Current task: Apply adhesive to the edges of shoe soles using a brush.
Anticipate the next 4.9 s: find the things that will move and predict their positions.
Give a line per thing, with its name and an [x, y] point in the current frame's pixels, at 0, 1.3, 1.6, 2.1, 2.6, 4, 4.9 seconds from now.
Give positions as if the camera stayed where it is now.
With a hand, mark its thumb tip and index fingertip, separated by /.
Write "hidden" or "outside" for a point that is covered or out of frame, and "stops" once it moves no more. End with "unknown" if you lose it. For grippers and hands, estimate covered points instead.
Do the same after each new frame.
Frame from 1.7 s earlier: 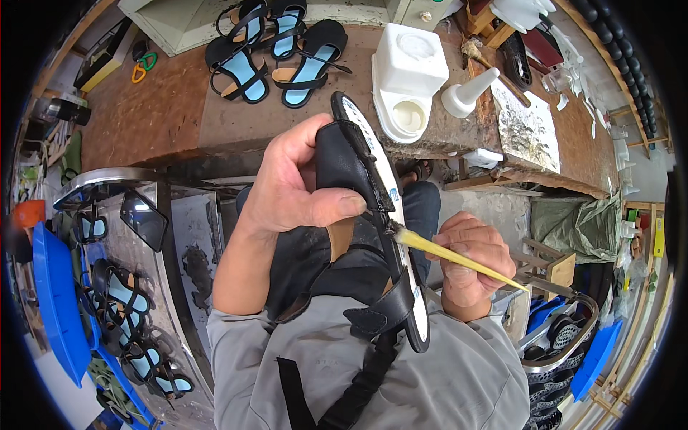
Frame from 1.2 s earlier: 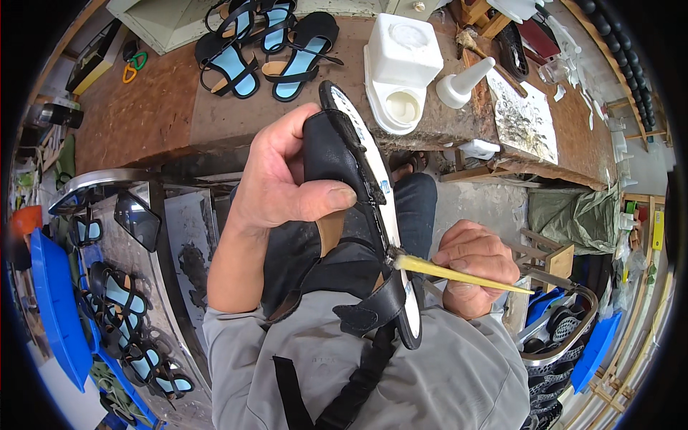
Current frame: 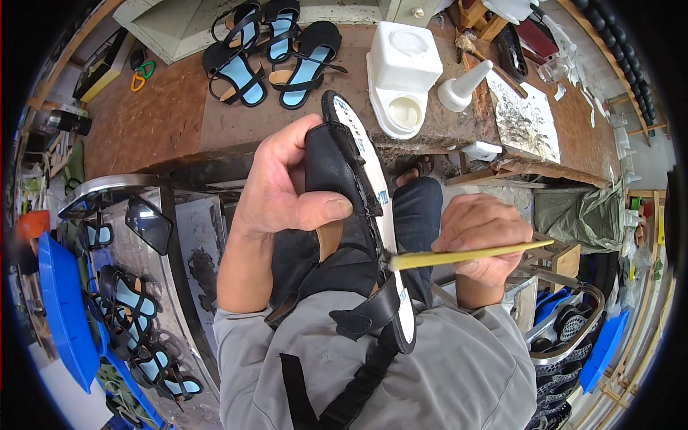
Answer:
yellow glue brush: [468, 255] [420, 189] [414, 199] [403, 201] [451, 203] [474, 209] [422, 214]
black sandal with white underside: [360, 220] [301, 87] [292, 101] [294, 112] [334, 145] [356, 156] [291, 97]
left hand: [349, 209]/[347, 148] [291, 191]/[233, 121] [335, 210]/[317, 105] [331, 188]/[340, 179] [350, 223]/[365, 222] [376, 248]/[365, 254] [311, 193]/[341, 174]
right hand: [454, 271]/[458, 246] [398, 173]/[391, 183] [397, 184]/[386, 195] [385, 187]/[381, 202] [433, 216]/[437, 190] [463, 218]/[462, 203] [413, 195]/[398, 208]

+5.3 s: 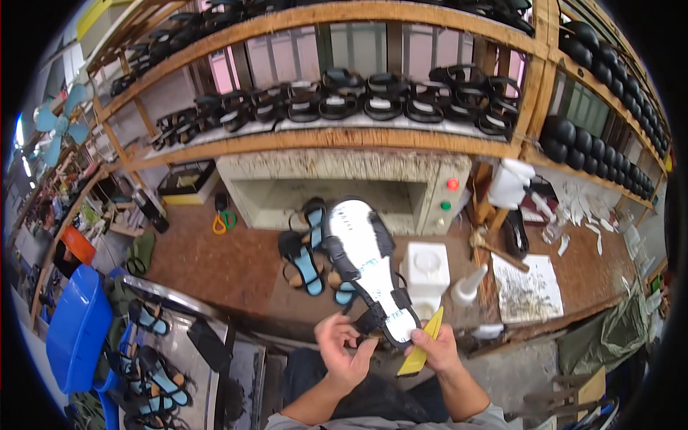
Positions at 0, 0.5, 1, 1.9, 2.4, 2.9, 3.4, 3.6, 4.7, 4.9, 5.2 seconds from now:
yellow glue brush: [421, 343] [447, 211] [523, 229] [485, 258] [467, 282] [347, 340] [361, 342] [371, 332] [438, 329] [418, 339] [413, 356]
black sandal with white underside: [369, 271] [393, 127] [417, 64] hidden hidden hidden hidden hidden hidden hidden hidden
black sandal with blue insole: [343, 289] [343, 289] [343, 289] [343, 289] [366, 235] outside [327, 422] [344, 400] [373, 329] [369, 342] [363, 360]
left hand: [375, 341]/[340, 317] [409, 200]/[414, 206] [418, 68]/[421, 74] [332, 282]/[335, 273] [343, 272]/[338, 274] [320, 374]/[315, 358] [354, 388]/[374, 394] [354, 379]/[373, 384] [360, 328]/[380, 333] [357, 335]/[383, 343] [353, 347]/[383, 357]
right hand: [412, 334]/[412, 336] [432, 189]/[428, 212] [520, 202]/[506, 219] [497, 252]/[482, 252] [474, 292]/[466, 272] [342, 350]/[339, 329] [357, 347]/[357, 327] [371, 335]/[369, 318] [433, 328]/[431, 327] [412, 342]/[413, 335] [410, 361]/[412, 351]

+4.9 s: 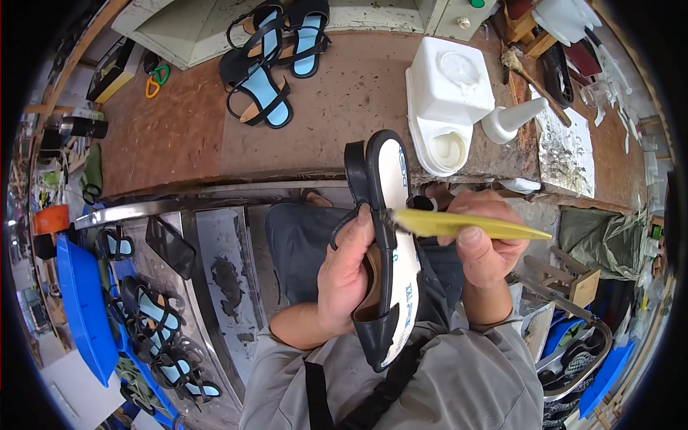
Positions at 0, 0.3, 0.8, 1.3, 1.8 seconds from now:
yellow glue brush: [468, 225] [467, 273] [484, 298] [457, 334] [455, 360]
black sandal with blue insole: [385, 249] [386, 276] [387, 291] [382, 280] [378, 281]
left hand: [354, 206]/[402, 218] [350, 242]/[405, 254] [352, 264]/[408, 263] [342, 255]/[395, 254] [331, 261]/[383, 245]
right hand: [458, 230]/[459, 215] [461, 284]/[465, 260] [487, 303]/[485, 287] [446, 342]/[458, 328] [442, 364]/[454, 354]

